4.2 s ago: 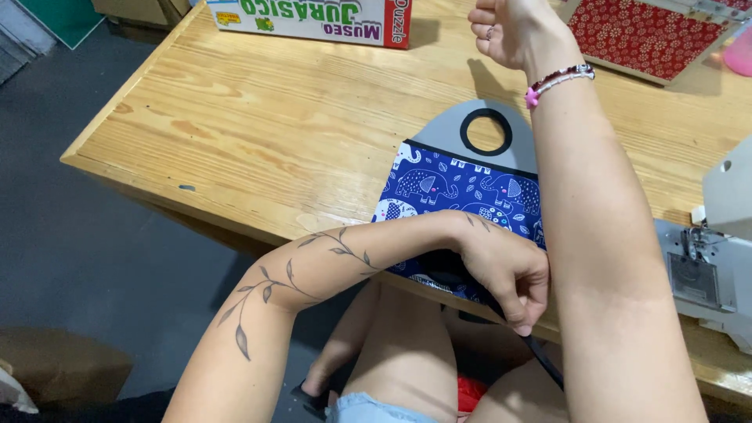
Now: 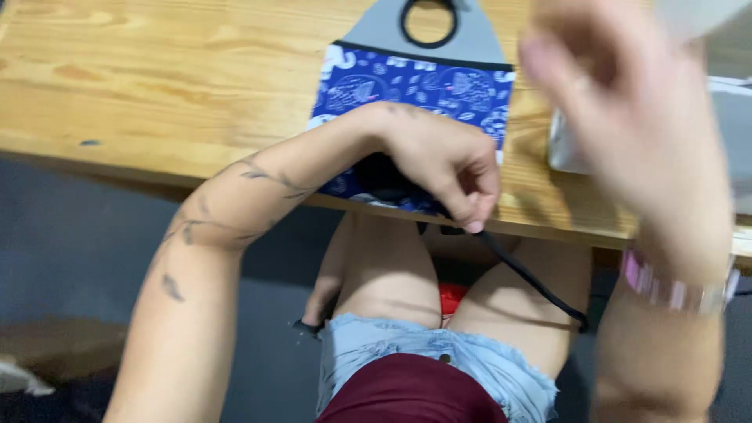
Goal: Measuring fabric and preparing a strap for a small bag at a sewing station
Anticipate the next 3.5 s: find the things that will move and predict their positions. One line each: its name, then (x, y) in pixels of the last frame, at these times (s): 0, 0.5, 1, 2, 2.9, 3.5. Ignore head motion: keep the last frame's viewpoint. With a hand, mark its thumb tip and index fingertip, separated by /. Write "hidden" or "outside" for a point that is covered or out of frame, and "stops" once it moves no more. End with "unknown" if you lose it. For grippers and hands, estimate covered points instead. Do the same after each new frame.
black fabric strap: (508, 261) (482, 234) (470, 222) (460, 216) (449, 217) (465, 237)
left hand: (473, 231)/(471, 233) (475, 235)/(473, 237) (450, 209)/(463, 206) (443, 190)/(470, 200) (437, 205)/(470, 177) (435, 194)/(459, 184)

